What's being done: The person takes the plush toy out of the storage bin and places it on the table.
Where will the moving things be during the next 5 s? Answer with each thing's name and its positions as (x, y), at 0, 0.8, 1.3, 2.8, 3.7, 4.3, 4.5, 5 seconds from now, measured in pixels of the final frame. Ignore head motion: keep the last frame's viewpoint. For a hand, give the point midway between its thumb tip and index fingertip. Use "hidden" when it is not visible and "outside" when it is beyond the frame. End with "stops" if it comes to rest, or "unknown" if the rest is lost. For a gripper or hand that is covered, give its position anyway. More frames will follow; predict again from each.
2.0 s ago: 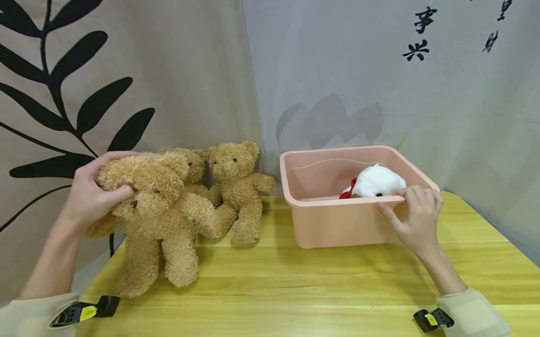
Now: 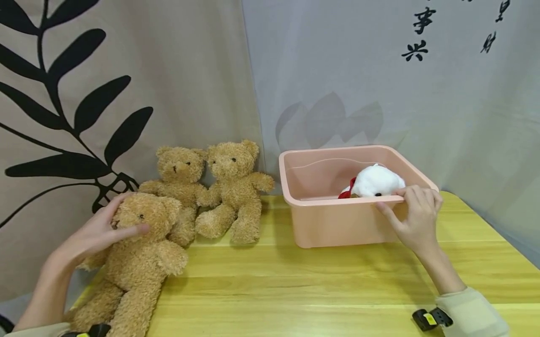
left hand: (135, 205) (131, 184) (155, 170) (287, 174) (328, 169) (349, 163) (357, 162) (373, 175)

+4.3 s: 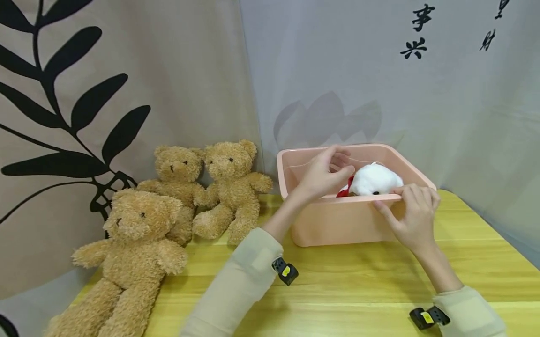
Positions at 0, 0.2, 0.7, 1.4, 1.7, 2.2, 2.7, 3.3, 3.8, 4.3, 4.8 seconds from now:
white plush dog in red hoodie: (371, 184) (371, 184) (371, 184) (366, 182) (359, 182) (355, 182) (356, 183) (353, 183) (356, 172) (349, 157) (332, 144)
left hand: (347, 162) (355, 161) (372, 175) (360, 175) (353, 176) (349, 175) (353, 175) (346, 169) (345, 152) (329, 136) (308, 121)

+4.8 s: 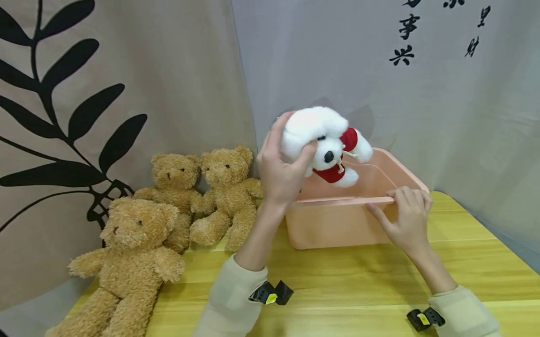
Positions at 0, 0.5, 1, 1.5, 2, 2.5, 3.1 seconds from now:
white plush dog in red hoodie: (323, 148) (290, 165) (260, 184) (243, 197) (228, 222) (213, 247) (203, 266)
left hand: (300, 126) (266, 136) (240, 148) (223, 163) (213, 189) (206, 218) (192, 245)

